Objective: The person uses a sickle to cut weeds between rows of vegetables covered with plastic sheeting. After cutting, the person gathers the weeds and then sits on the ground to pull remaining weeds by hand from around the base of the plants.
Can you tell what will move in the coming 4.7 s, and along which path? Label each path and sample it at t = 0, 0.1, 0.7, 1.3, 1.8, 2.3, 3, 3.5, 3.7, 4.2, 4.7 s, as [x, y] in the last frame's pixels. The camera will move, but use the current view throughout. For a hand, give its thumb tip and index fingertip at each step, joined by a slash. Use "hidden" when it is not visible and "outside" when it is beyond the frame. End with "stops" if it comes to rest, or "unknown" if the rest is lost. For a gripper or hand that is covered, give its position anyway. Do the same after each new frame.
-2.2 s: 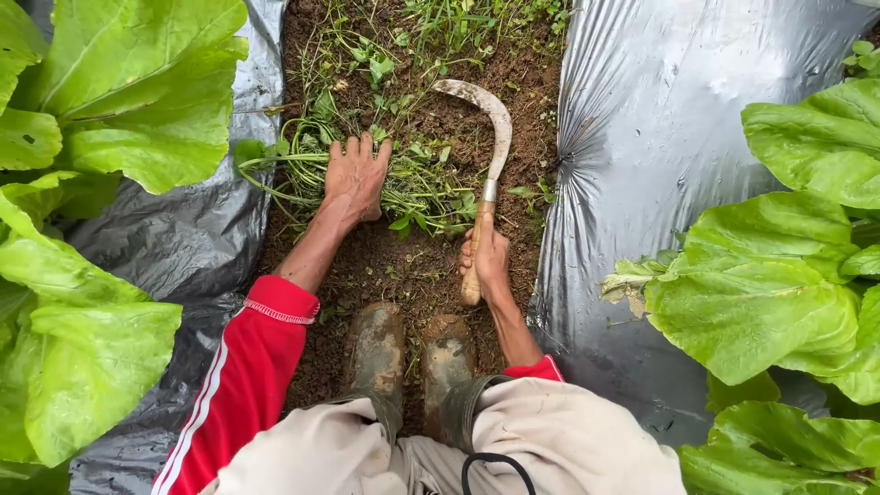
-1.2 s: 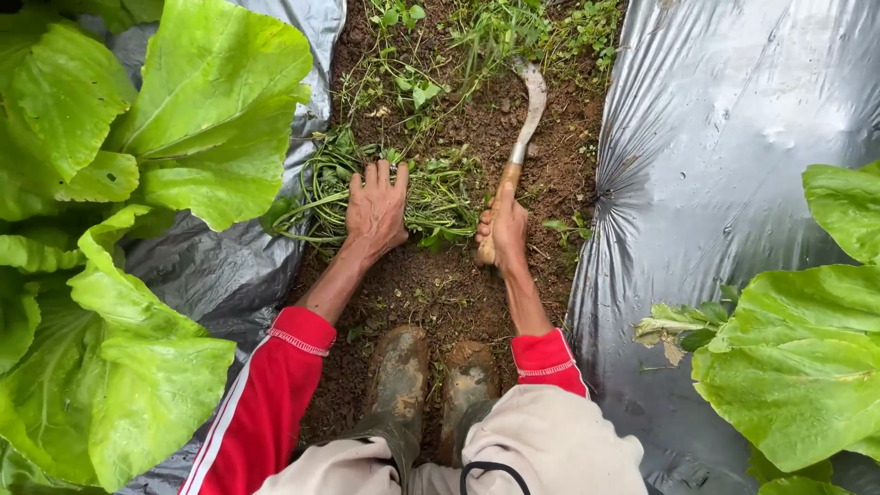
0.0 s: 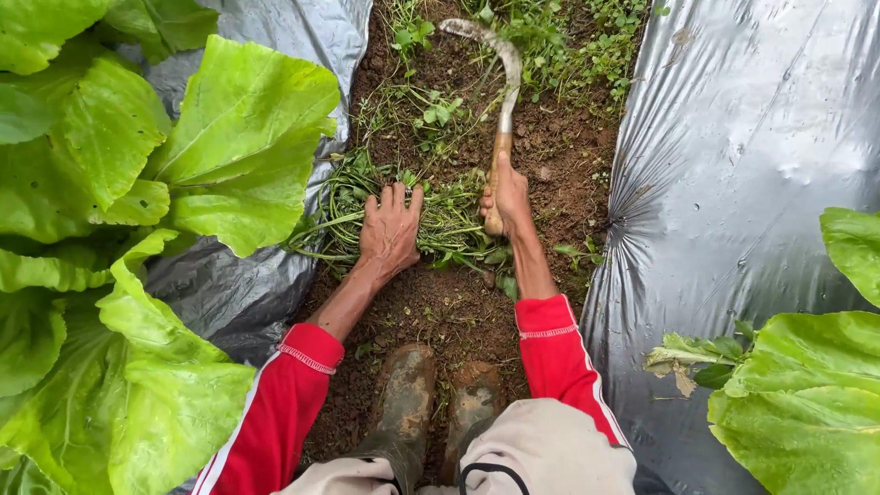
curved sickle with wooden handle: [505, 121] [482, 104] [495, 141] [485, 182] [503, 221] [579, 193] [576, 174] [540, 164] [568, 152] [542, 160] [563, 132]
bunch of cut green weeds: [399, 214] [398, 214] [397, 216] [392, 216] [400, 202] [431, 180] stops
left hand: [410, 249]/[412, 191] [410, 251]/[412, 191] [410, 251]/[413, 190] [409, 254]/[414, 189] [413, 252]/[418, 182] [439, 225]/[460, 161] [443, 226]/[459, 164] [443, 228]/[459, 164] [441, 217]/[455, 164] [440, 221]/[457, 163] [440, 224]/[455, 167]
right hand: [504, 153]/[487, 178] [486, 138]/[473, 166] [504, 173]/[491, 202] [496, 217]/[483, 247] [505, 262]/[497, 283] [545, 232]/[533, 239] [555, 208]/[530, 228] [539, 194]/[515, 222] [557, 186]/[529, 206] [539, 192]/[516, 218] [551, 162]/[526, 186]

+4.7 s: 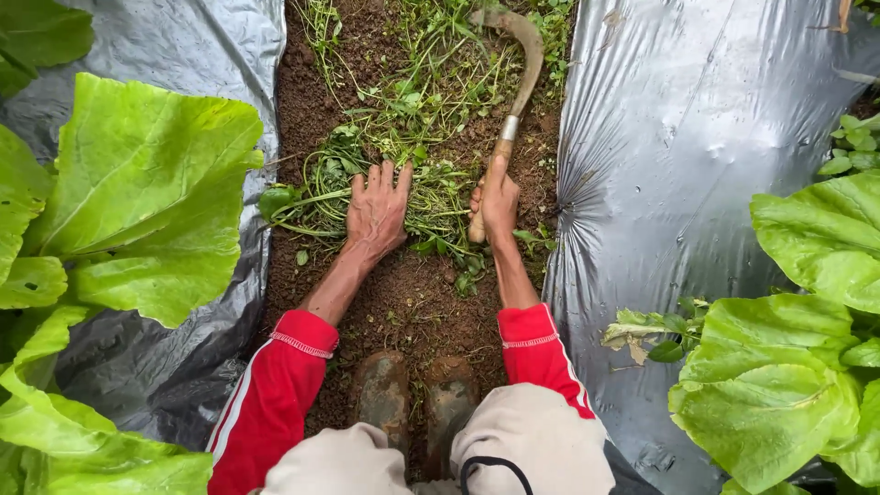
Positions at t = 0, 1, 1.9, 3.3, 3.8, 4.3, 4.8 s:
curved sickle with wooden handle: [510, 127] [508, 216] [562, 165] [525, 168] [546, 176] [574, 139] [556, 120]
left hand: [394, 228]/[403, 169] [387, 217]/[398, 171] [399, 223]/[411, 176] [400, 226]/[410, 168] [396, 221]/[411, 170] [398, 217]/[413, 170] [400, 208]/[413, 169]
right hand: [501, 159]/[478, 184] [484, 256]/[480, 276] [520, 200]/[517, 212] [513, 195]/[491, 223] [528, 203]/[500, 222] [549, 166]/[514, 187] [541, 146]/[512, 174]

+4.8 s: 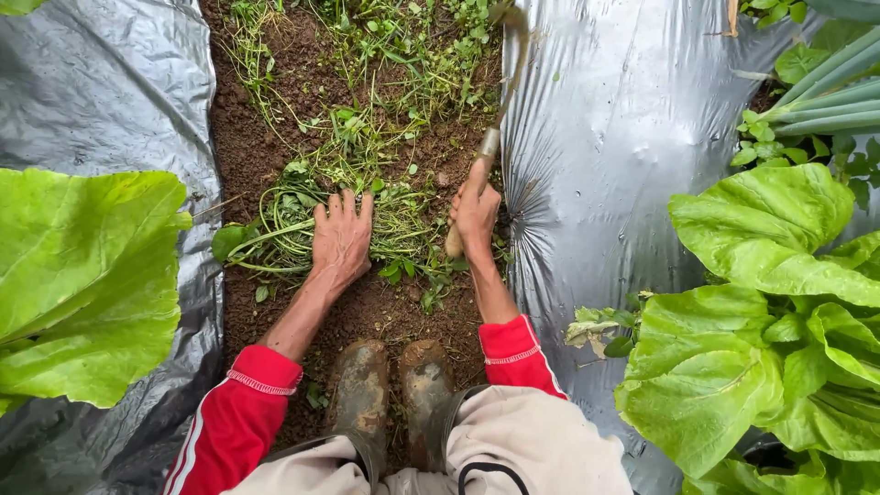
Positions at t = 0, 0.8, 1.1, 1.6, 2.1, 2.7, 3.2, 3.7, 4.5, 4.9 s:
curved sickle with wooden handle: [491, 140] [483, 141] [500, 170] [485, 163] [448, 222] [488, 191] [491, 149] [461, 208] [437, 209] [435, 214]
bunch of cut green weeds: [338, 214] [339, 215] [338, 213] [337, 214] [332, 213] [337, 217] [336, 215] [336, 211] [321, 194] [317, 196]
left hand: [354, 236]/[362, 197] [355, 233]/[364, 198] [356, 236]/[365, 199] [357, 242]/[363, 199] [356, 243]/[362, 198] [356, 240]/[362, 200] [355, 244]/[362, 199] [355, 245]/[362, 198] [344, 244]/[344, 183] [343, 240]/[342, 184]
right hand: [479, 167]/[457, 194] [472, 170]/[448, 196] [486, 200]/[459, 223] [475, 192]/[451, 219] [453, 237]/[432, 267] [483, 217]/[456, 243] [488, 175]/[459, 206] [463, 231]/[440, 259] [436, 234]/[425, 262] [438, 235]/[428, 265]

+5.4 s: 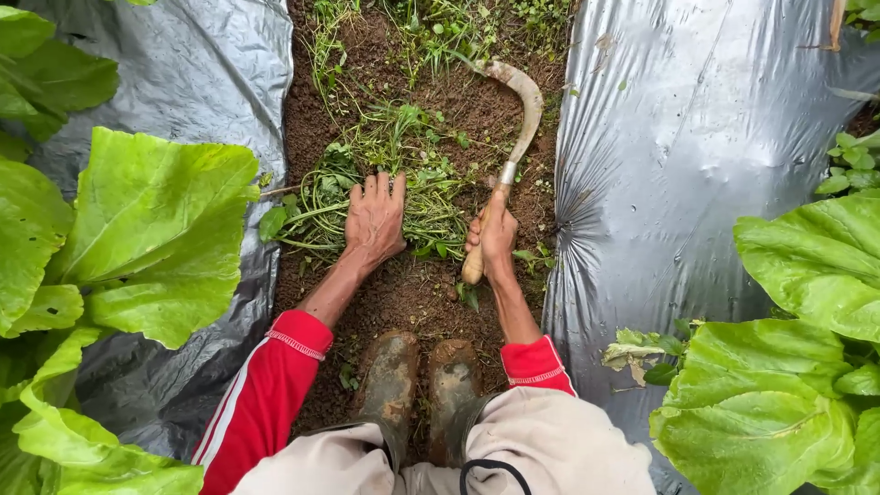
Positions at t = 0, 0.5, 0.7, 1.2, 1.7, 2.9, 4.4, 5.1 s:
curved sickle with wooden handle: [509, 170] [483, 173] [518, 146] [484, 160] [500, 121] [481, 134] [481, 223] [466, 226]
right hand: [499, 195]/[479, 215] [481, 194]/[467, 222] [505, 168]/[485, 189] [484, 181]/[471, 209] [496, 142]/[478, 168] [484, 152]/[470, 183] [484, 242]/[470, 273] [477, 249]/[464, 277]

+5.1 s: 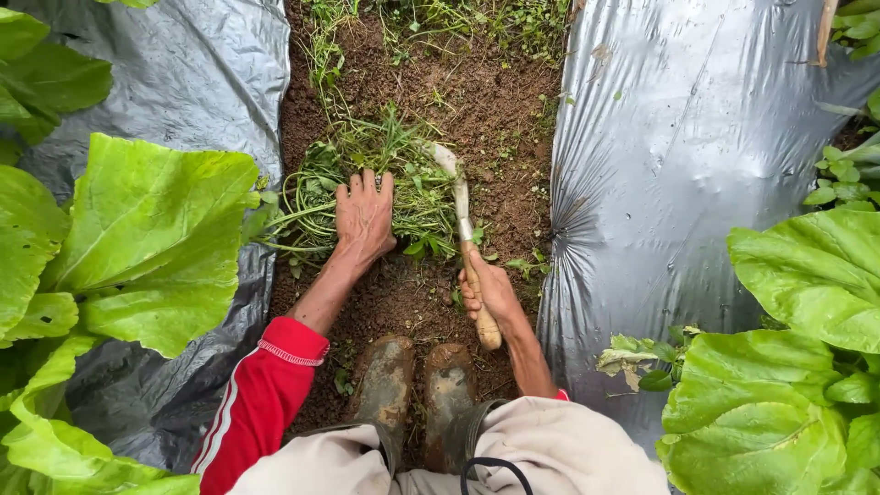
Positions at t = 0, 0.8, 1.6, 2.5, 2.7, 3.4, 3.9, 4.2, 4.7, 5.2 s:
curved sickle with wooden handle: [465, 230] [451, 231] [470, 105] [413, 31] [451, 80] [392, 29] [402, 41] [468, 97] [534, 82] [499, 78]
bunch of cut green weeds: [364, 187] [358, 181] [350, 132] [336, 127] [341, 128] [332, 125] [337, 128] [348, 130] [372, 117] [377, 126]
left hand: [387, 240]/[382, 190] [380, 230]/[379, 164] [374, 186]/[344, 114] [356, 188]/[354, 116] [355, 188]/[357, 119] [354, 182]/[357, 115] [355, 183]/[359, 118] [357, 182]/[360, 121] [382, 164]/[391, 104] [390, 158]/[392, 132]
right hand: [475, 252]/[462, 280] [457, 252]/[458, 286] [459, 147]/[461, 163] [412, 61]/[416, 97] [455, 109]/[452, 144] [396, 68]/[402, 98] [401, 85]/[415, 110] [460, 137]/[465, 165] [510, 117]/[496, 137] [484, 111]/[467, 133]

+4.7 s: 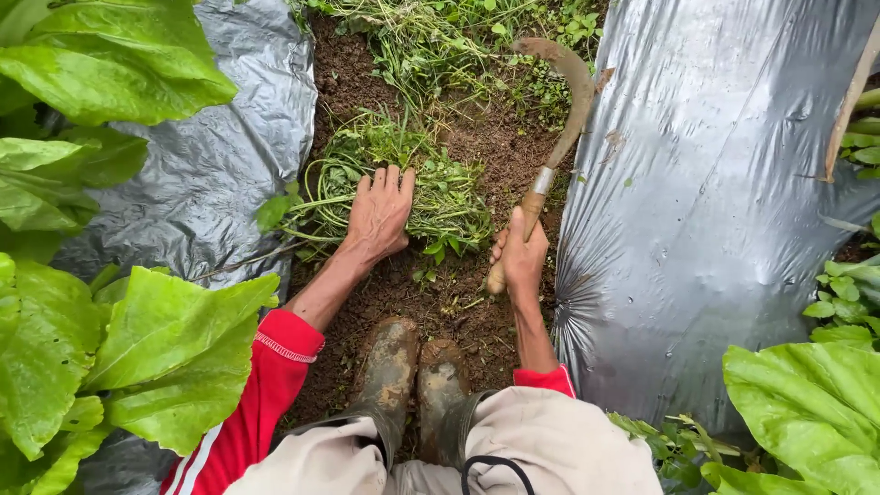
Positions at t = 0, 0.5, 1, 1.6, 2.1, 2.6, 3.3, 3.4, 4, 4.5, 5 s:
curved sickle with wooden handle: [543, 179] [511, 165] [506, 192] [490, 194] [501, 185] [480, 186] [481, 190] [515, 201] [476, 191] [468, 232] [558, 178]
bunch of cut green weeds: [388, 187] [392, 194] [388, 202] [386, 200] [386, 196] [384, 200] [383, 197] [386, 201] [383, 198] [387, 182] [402, 165]
left hand: [393, 230]/[407, 178] [402, 224]/[406, 201] [384, 248]/[400, 209] [381, 244]/[398, 211] [381, 241]/[398, 207] [382, 252]/[397, 212] [382, 253]/[395, 213] [383, 250]/[396, 215] [382, 255]/[395, 213] [382, 229]/[408, 169] [436, 222]/[426, 169]
right hand: [519, 209]/[504, 224] [494, 194]/[477, 212] [494, 218]/[481, 245] [488, 218]/[472, 244] [498, 206]/[479, 232] [486, 207]/[473, 239] [484, 214]/[471, 243] [503, 228]/[490, 251] [468, 227]/[468, 249] [460, 268]/[472, 297] [521, 207]/[512, 221]

